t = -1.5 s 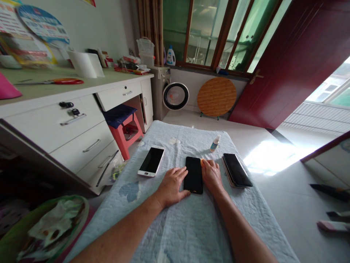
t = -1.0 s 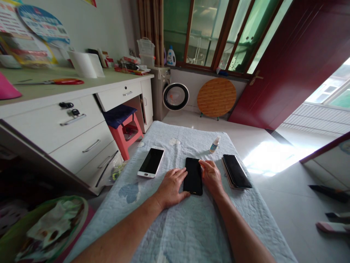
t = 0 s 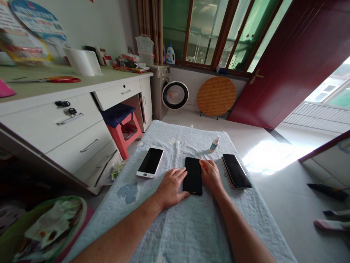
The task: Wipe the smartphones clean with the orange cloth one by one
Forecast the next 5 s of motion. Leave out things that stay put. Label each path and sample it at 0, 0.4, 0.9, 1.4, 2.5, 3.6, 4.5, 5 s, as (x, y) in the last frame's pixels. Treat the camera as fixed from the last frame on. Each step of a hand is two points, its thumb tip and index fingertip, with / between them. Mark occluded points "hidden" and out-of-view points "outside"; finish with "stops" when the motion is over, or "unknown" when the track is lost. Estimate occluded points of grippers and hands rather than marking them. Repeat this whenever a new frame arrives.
small orange cloth: (201, 163) (202, 165) (202, 168) (203, 176) (201, 165) (202, 165) (202, 172) (201, 165)
right hand: (203, 166)/(199, 161) (203, 168)/(200, 162) (205, 172)/(200, 167) (204, 178)/(200, 175) (203, 166)/(200, 165) (203, 167)/(199, 165) (204, 171)/(200, 171) (204, 166)/(202, 165)

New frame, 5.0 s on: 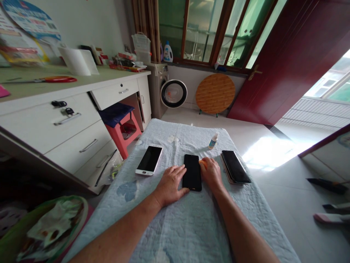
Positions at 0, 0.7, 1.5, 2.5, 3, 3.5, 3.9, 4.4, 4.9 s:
small orange cloth: (200, 162) (200, 158) (200, 159) (207, 186) (208, 191) (202, 168) (201, 151) (199, 153) (185, 152)
right hand: (203, 163)/(201, 162) (203, 158)/(201, 157) (201, 160)/(199, 159) (205, 186)/(202, 186) (205, 191)/(204, 192) (202, 167)/(201, 168) (201, 151)/(200, 150) (200, 155)/(197, 155) (187, 152)/(183, 154)

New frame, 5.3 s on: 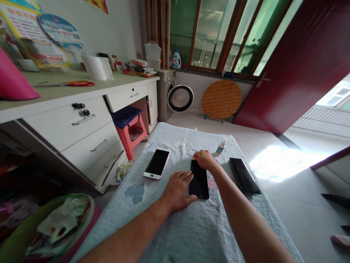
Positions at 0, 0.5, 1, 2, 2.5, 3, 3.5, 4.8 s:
small orange cloth: (195, 158) (204, 158) (193, 157) (201, 165) (192, 158) hidden hidden hidden
right hand: (197, 159)/(194, 160) (206, 160)/(203, 162) (194, 158)/(191, 159) (204, 167)/(201, 166) (195, 158)/(191, 157) (192, 166)/(189, 169) (191, 160)/(190, 162) (191, 190)/(190, 195)

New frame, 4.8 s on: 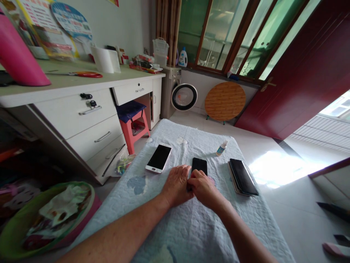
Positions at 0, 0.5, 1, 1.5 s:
right hand: (190, 186)/(189, 191) (192, 160)/(190, 162) (191, 174)/(190, 178) (193, 185)/(188, 191)

